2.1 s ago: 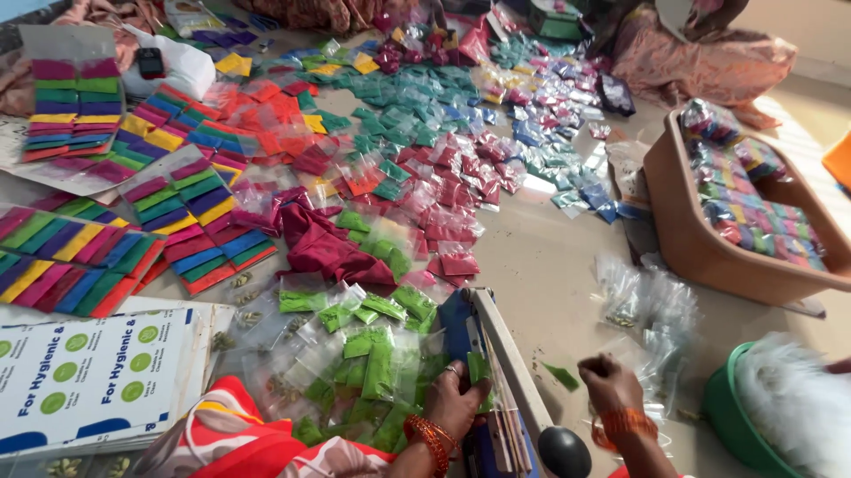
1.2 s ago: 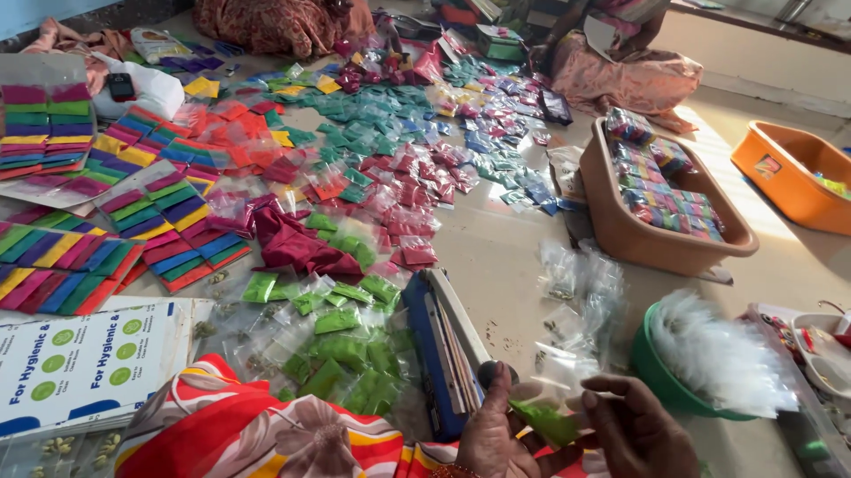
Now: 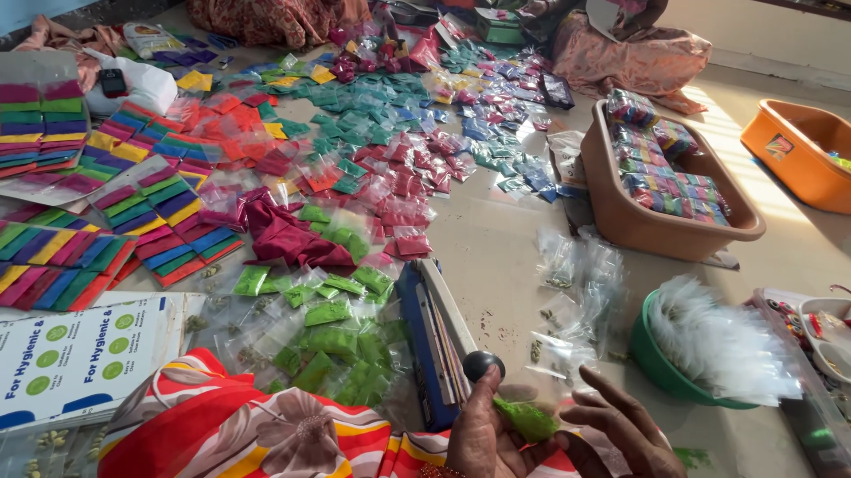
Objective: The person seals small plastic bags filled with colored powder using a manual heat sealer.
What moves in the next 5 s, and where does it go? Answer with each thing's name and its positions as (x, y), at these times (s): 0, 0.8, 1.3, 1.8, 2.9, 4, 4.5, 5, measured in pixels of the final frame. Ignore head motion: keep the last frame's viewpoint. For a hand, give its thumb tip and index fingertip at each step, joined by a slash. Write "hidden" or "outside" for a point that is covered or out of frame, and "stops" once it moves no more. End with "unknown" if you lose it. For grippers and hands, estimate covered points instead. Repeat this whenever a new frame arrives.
small green powder packet: (529, 418) (547, 425) (543, 419) (566, 449) (514, 443) (519, 436) (531, 449) (543, 454)
clear bag with a little green powder: (691, 457) hidden hidden hidden (669, 453) (605, 449) (584, 445) (579, 456)
left hand: (486, 369)/(527, 389) (522, 404)/(536, 402) (521, 404)/(534, 398) (530, 418)/(568, 426) (482, 400)/(521, 422) (487, 397)/(521, 419) (497, 407)/(541, 430) (505, 416)/(549, 427)
right hand: (567, 437)/(575, 406) (629, 396)/(605, 386) (585, 410)/(589, 409) (600, 424)/(600, 430) (705, 472)/outside (585, 401)/(581, 394) (548, 387)/(570, 390) (547, 396)/(564, 402)

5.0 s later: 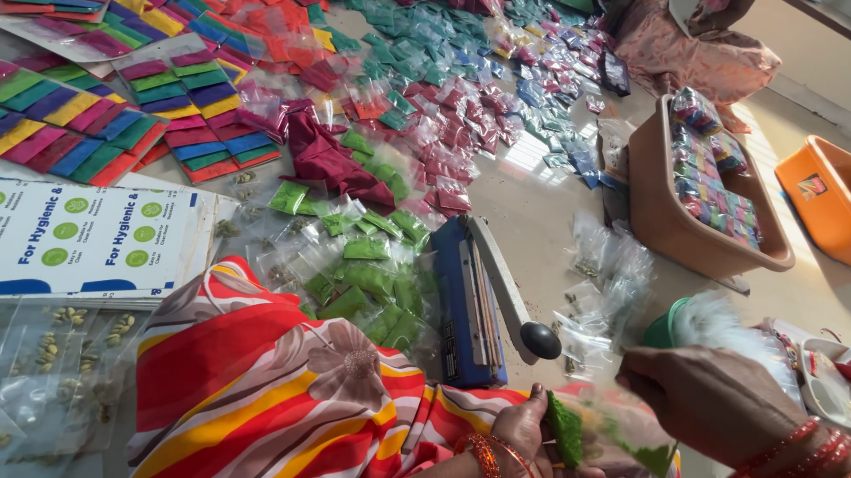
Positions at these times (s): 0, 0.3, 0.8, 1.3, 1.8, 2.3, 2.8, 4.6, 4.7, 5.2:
small green powder packet: (568, 428) (569, 428) (570, 422) (567, 407) (568, 407) (574, 411) (582, 412) (563, 396) (555, 395) (553, 328)
clear bag with a little green powder: (641, 441) (647, 449) (698, 433) (683, 431) (661, 431) (682, 425) (672, 431) hidden (703, 476) hidden
left hand: (536, 386)/(577, 404) (537, 386)/(577, 406) (540, 396)/(576, 407) (539, 377)/(568, 391) (541, 376)/(572, 392) (544, 374)/(576, 394) (550, 373)/(587, 395) (569, 403)/(567, 386) (566, 400)/(564, 384) (520, 387)/(521, 387)
right hand: (627, 380)/(639, 388) (641, 386)/(645, 391) (746, 456)/(729, 438) (722, 466)/(721, 456) (683, 450)/(683, 437) (703, 432)/(714, 398) (691, 401)/(692, 389) (610, 457)/(609, 435) (601, 443)/(600, 420) (573, 328)/(570, 327)

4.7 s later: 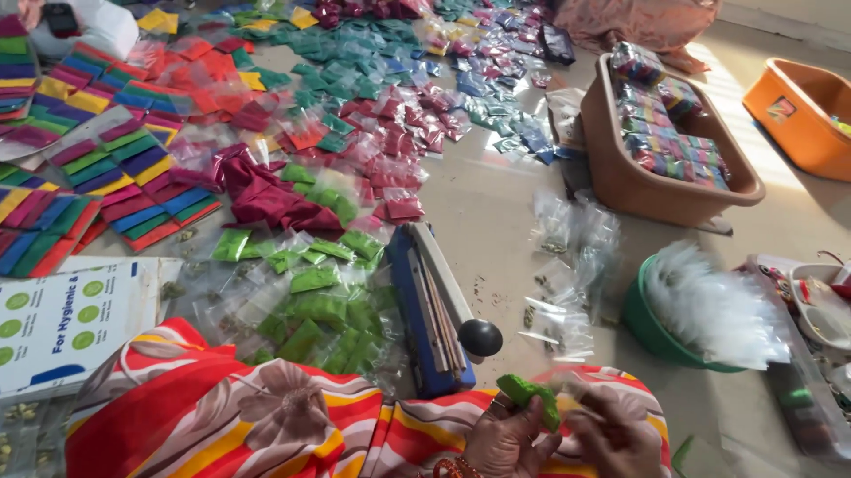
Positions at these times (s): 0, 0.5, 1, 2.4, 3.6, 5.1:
blue manual heat sealer: (432, 309) (432, 309) (432, 309) (432, 309) (431, 315) (449, 317)
small green powder packet: (532, 397) (529, 326) (532, 349) (460, 419) (431, 331) (444, 323)
left hand: (537, 402)/(535, 385) (498, 394)/(502, 394) (494, 411)/(486, 402) (472, 403)/(470, 397) (433, 322)/(422, 325) (428, 317)/(426, 322)
right hand: (588, 438)/(585, 413) (547, 322)/(545, 321) (538, 339)/(539, 335) unknown

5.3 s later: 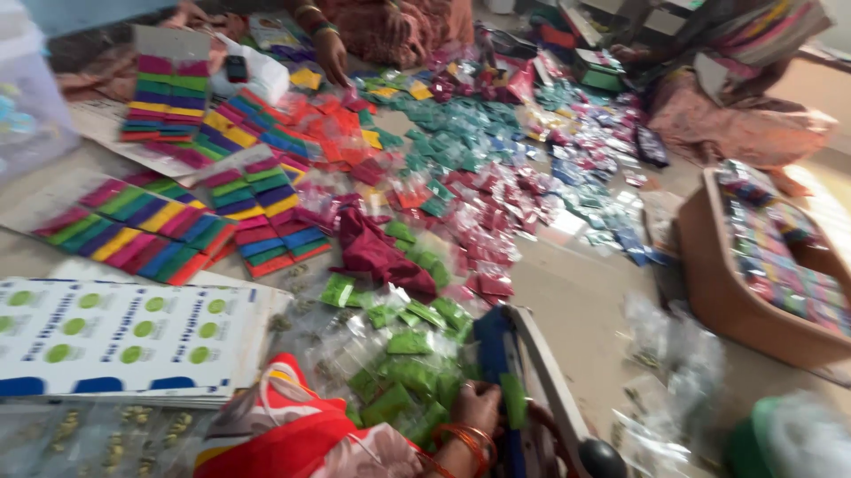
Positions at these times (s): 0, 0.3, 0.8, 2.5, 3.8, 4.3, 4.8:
bunch of green powder packets: (420, 252) (420, 252) (420, 252) (420, 252) (417, 212) (431, 256) (439, 276)
left hand: (500, 386)/(496, 389) (503, 385)/(498, 389) (507, 384)/(500, 393) (418, 330)/(391, 300) unknown

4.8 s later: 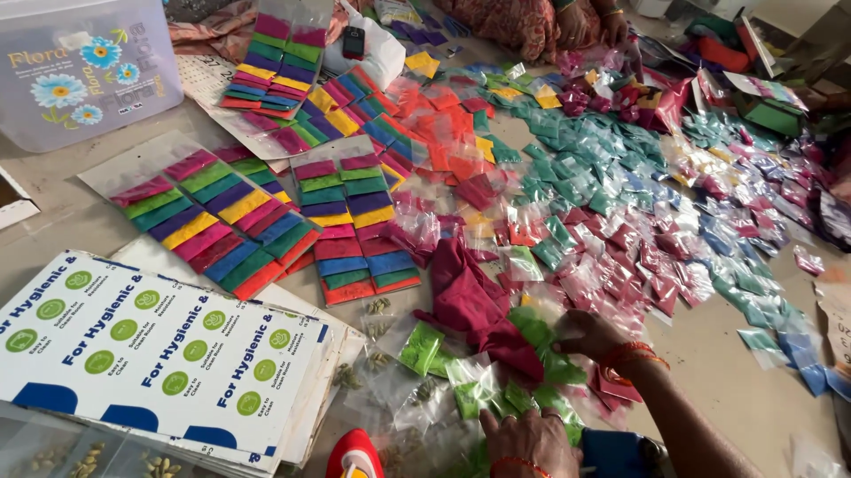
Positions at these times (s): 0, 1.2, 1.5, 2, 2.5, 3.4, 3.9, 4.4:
bunch of green powder packets: (543, 341) outside hidden hidden hidden outside stops
small green powder packet: hidden hidden hidden hidden (630, 350) outside outside outside
right hand: (556, 348)/(558, 326) outside (718, 462)/(715, 450) (515, 301)/(504, 280) (651, 350)/(653, 344) outside outside outside

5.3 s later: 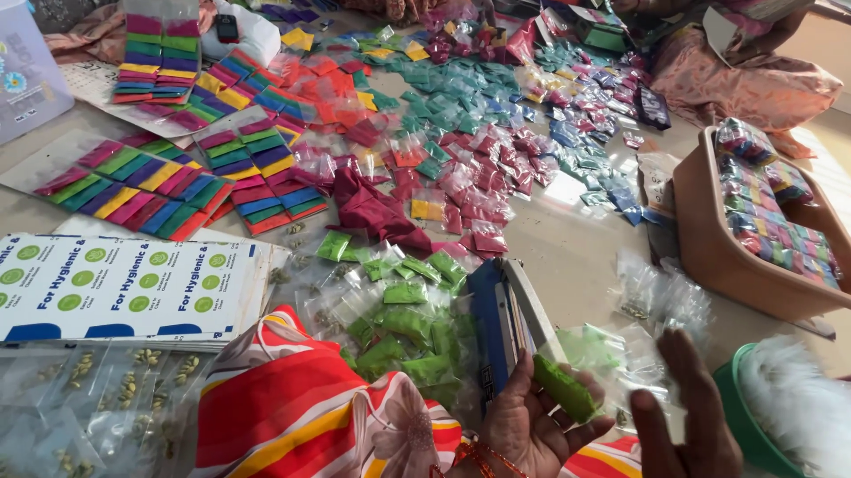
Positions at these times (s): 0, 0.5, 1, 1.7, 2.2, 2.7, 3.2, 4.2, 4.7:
blue manual heat sealer: (508, 339) (508, 339) (508, 339) (508, 339) (508, 339) (493, 352) stops
small green powder packet: (565, 388) (582, 393) (521, 463) (503, 364) (493, 363) (489, 359) stops
left hand: (520, 355)/(566, 375) (557, 364)/(563, 362) (536, 429)/(533, 429) (504, 348)/(484, 340) (494, 343)/(478, 340) stops
right hand: (631, 392)/(664, 339) (620, 404)/(613, 393) (570, 442)/(565, 444) (538, 361)/(535, 354) (568, 350)/(570, 337) (517, 361)/(539, 323) (526, 353)/(543, 331) (507, 343)/(516, 340) (521, 376)/(523, 362)

